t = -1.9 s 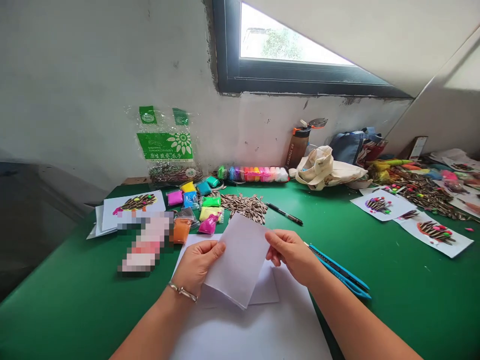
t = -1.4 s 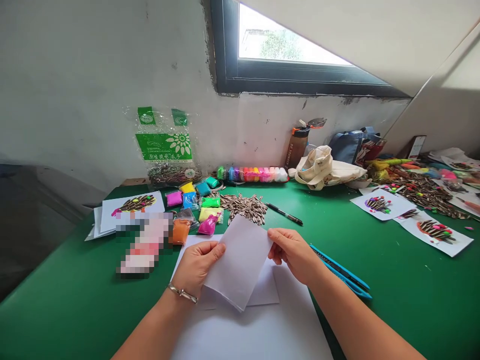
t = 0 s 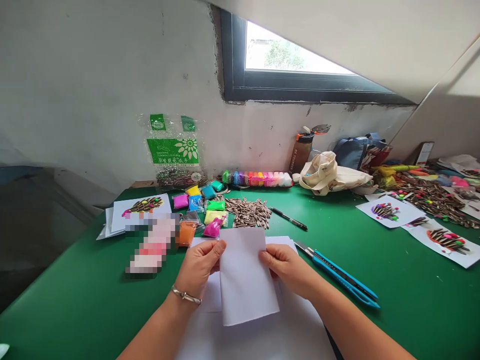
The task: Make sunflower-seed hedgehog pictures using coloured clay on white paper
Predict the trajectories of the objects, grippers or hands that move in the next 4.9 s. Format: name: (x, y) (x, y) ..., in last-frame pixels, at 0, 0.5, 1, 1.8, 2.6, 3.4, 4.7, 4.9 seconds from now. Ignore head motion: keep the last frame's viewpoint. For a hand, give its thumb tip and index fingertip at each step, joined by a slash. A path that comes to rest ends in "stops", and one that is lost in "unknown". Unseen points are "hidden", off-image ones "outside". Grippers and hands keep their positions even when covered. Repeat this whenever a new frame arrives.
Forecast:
small white paper sheet: (247, 276) (258, 272) (266, 278) (261, 232) (255, 231) (248, 254) (242, 258) (242, 255)
blue utility knife: (340, 276) (340, 276) (340, 276) (340, 276) (340, 276) (340, 276) (292, 263) (290, 268)
left hand: (229, 243)/(225, 256) (236, 253)/(231, 265) (239, 264)/(229, 272) (246, 257)/(243, 265) (249, 259)/(242, 273) (255, 284)/(260, 266) (242, 283)/(255, 270) (241, 277)/(253, 268)
right hand: (258, 254)/(265, 271) (266, 244)/(273, 258) (274, 237)/(268, 243) (251, 252)/(246, 258) (277, 231)/(281, 250) (263, 248)/(279, 267) (301, 270)/(293, 257) (300, 274)/(291, 262)

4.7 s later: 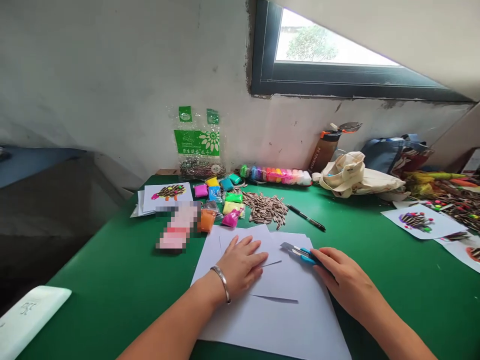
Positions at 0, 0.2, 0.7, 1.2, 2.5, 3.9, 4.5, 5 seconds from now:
blue utility knife: (309, 257) (306, 261) (309, 261) (307, 257) (303, 259) (307, 264) (288, 265) (280, 268)
right hand: (316, 265)/(308, 253) (315, 269)/(306, 256) (317, 269)/(306, 257) (315, 265)/(305, 253) (310, 263)/(298, 256) (315, 271)/(305, 267) (302, 275)/(290, 265) (289, 276)/(279, 265)

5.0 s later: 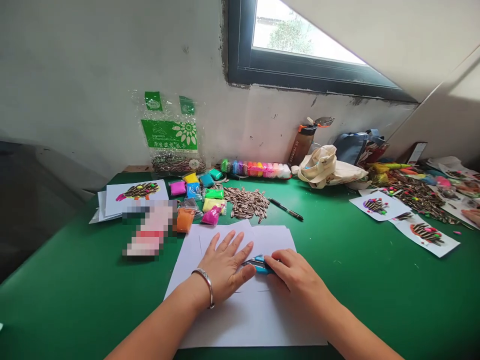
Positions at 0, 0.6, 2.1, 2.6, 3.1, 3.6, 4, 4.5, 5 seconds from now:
small white paper sheet: (237, 238) (234, 239) (242, 238) (236, 233) (237, 238) (244, 248) (249, 257) (237, 268) (237, 268)
blue utility knife: (261, 264) (243, 276) (336, 267) stops
left hand: (255, 268)/(254, 245) (251, 257)/(252, 243) (242, 257)/(248, 256) (243, 261)/(246, 258) (235, 248)/(239, 249) (216, 230)/(218, 223) (248, 273)/(254, 252) (252, 277)/(253, 252) (254, 278)/(257, 246)
right hand: (271, 270)/(261, 260) (256, 277)/(241, 268) (264, 255)/(257, 249) (253, 256)/(245, 261) (256, 237)/(250, 242) (259, 225)/(260, 234) (255, 234)/(256, 243) (232, 221)/(229, 229) (173, 217)/(183, 216)

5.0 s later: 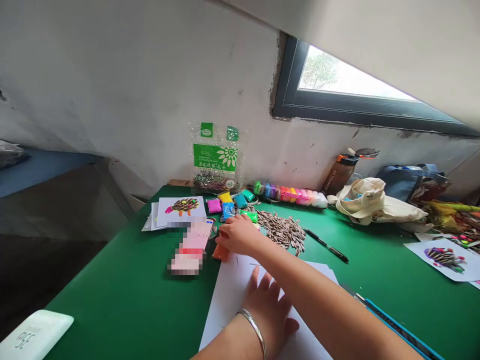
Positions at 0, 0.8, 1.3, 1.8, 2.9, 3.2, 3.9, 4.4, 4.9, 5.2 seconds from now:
bag of blue clay: (228, 210) (237, 209) (290, 283) (281, 279) (278, 268) (278, 273) stops
left hand: (302, 323)/(302, 283) (301, 325)/(297, 290) (280, 259)/(278, 261) (293, 275)/(282, 270) (291, 275)/(280, 266) (295, 282)/(284, 269) (294, 277)/(284, 271) (294, 277)/(282, 271) (294, 273)/(281, 273) (296, 274)/(283, 276)
right hand: (217, 235)/(224, 234) (245, 217)/(240, 214) (299, 276)/(293, 278) (297, 273)/(299, 273) (299, 276)/(301, 281) (299, 283)/(301, 289) (305, 283)/(298, 270) (304, 281)/(303, 276) (300, 283)/(299, 286) (304, 289)/(300, 301)

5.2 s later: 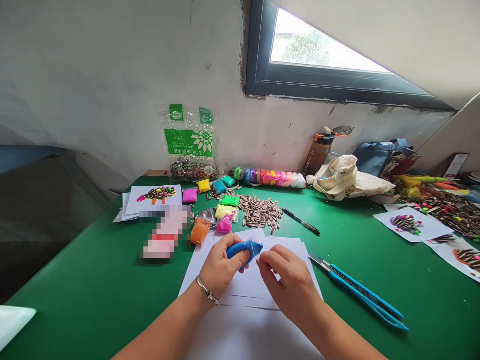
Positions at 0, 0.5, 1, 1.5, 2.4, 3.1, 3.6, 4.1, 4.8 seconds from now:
bag of blue clay: (245, 251) (243, 255) (241, 265) (243, 269) (241, 262) (237, 257) (243, 257) (220, 227) (212, 222)
small lump of blue clay: hidden hidden (260, 261) (264, 267) (273, 258) (278, 261) (273, 257) (280, 258) (248, 258)
left hand: (257, 249)/(247, 252) (256, 252)/(247, 254) (255, 260)/(249, 259) (259, 264)/(252, 268) (257, 254)/(251, 252) (251, 244)/(249, 245) (256, 249)/(255, 250) (225, 223)/(218, 213) (231, 229)/(250, 232)
right hand: (265, 262)/(262, 273) (269, 265)/(255, 251) (256, 271)/(251, 257) (262, 276)/(255, 271) (265, 258)/(257, 257) (262, 257)/(254, 259) (257, 254)/(260, 264) (272, 236)/(264, 238) (246, 257)/(236, 232)

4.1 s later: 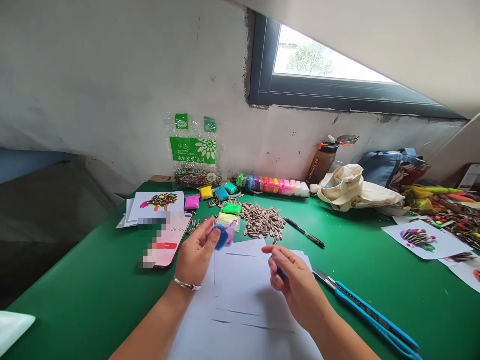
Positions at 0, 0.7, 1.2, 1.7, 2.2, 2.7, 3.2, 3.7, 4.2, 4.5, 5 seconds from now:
bag of blue clay: (221, 236) (213, 230) stops
small lump of blue clay: (282, 273) (248, 272) (226, 271) (225, 264) (224, 258) hidden hidden hidden hidden hidden hidden
black pen: (305, 233) (305, 233) (305, 233) (295, 227) (271, 260) (293, 253) (288, 247) (288, 252) (281, 267) (278, 271) (270, 270)
left hand: (225, 233)/(219, 222) (231, 241)/(251, 244) (234, 248)/(238, 247) (237, 241)/(237, 249) (241, 249)/(242, 249) (234, 268)/(248, 262) (227, 285)/(249, 279) (231, 288)/(254, 281) (222, 279)/(241, 272) (223, 280)/(241, 273) (227, 276)/(241, 273)
right hand: (274, 249)/(265, 250) (246, 271)/(236, 244) (250, 254)/(250, 234) (303, 229)/(300, 232) (272, 256)/(265, 247) (289, 240)/(278, 242) (283, 236)/(269, 235) (273, 248)/(271, 249) (264, 264)/(263, 269) (260, 270)/(260, 276) (255, 271)/(253, 275)

